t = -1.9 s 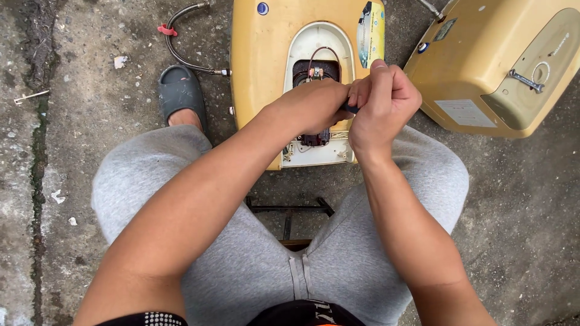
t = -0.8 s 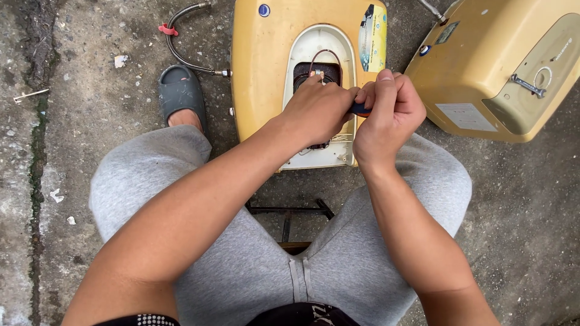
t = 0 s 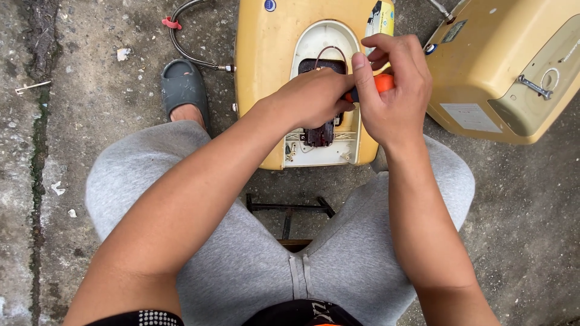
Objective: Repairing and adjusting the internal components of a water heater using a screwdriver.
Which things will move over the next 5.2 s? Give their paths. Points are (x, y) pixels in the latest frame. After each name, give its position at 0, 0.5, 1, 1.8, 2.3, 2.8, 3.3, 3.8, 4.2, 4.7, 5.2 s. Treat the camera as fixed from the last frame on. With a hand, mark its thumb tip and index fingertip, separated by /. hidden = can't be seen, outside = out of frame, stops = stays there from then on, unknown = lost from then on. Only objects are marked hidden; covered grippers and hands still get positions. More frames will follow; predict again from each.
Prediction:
orange and dark blue screwdriver: (364, 90) (365, 100) (371, 87) (363, 100) (371, 86) (374, 92) (361, 100) (367, 99) (360, 105) (369, 96) (364, 99)
left hand: (346, 102)/(348, 96) (353, 112)/(343, 104) (354, 100)/(347, 98) (358, 104)/(357, 108) (352, 110)/(342, 109) (362, 109)/(351, 93) (349, 110)/(354, 104) (353, 112)/(342, 103) (352, 115)/(354, 98) (353, 111)/(351, 93) (353, 113)/(358, 101)
right hand: (361, 53)/(368, 51) (360, 85)/(374, 86) (350, 79)/(373, 62) (374, 46)/(365, 89) (351, 64)/(350, 85) (362, 75)/(388, 80) (349, 103)/(371, 91) (357, 80)/(394, 108) (356, 115)/(380, 105) (363, 91)/(379, 85) (366, 106)/(373, 81)

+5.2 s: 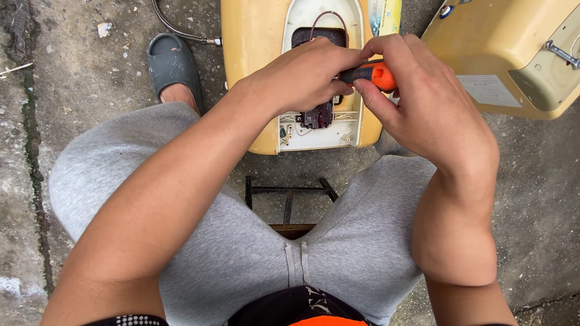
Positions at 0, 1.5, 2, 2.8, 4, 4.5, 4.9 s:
orange and dark blue screwdriver: (361, 75) (362, 64) (367, 68) (366, 67) (365, 69) (368, 61) (363, 62)
left hand: (350, 91)/(355, 77) (343, 84)/(346, 71) (344, 87)/(350, 72) (350, 83)/(354, 66) (345, 83)/(353, 70) (353, 85)/(361, 58) (347, 83)/(346, 69)
right hand: (362, 83)/(370, 53) (349, 67)/(365, 57) (358, 61)/(372, 58) (366, 41)/(381, 39) (361, 74)/(372, 51) (359, 58)/(377, 47) (351, 64)/(371, 34)

